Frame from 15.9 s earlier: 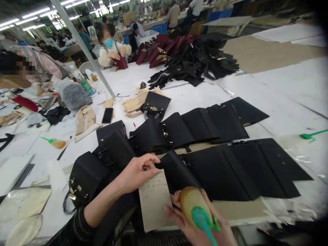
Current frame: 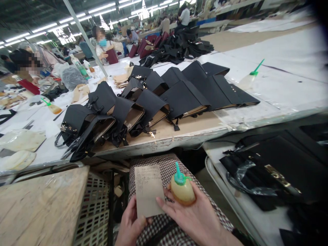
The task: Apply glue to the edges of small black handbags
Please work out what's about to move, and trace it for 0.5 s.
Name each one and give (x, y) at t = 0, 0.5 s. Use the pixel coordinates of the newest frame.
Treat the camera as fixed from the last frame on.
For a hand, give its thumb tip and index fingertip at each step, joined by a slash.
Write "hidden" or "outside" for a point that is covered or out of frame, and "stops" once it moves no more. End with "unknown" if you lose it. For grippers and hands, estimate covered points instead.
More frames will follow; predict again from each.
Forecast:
left hand: (144, 210)/(146, 197) (150, 199)/(152, 216)

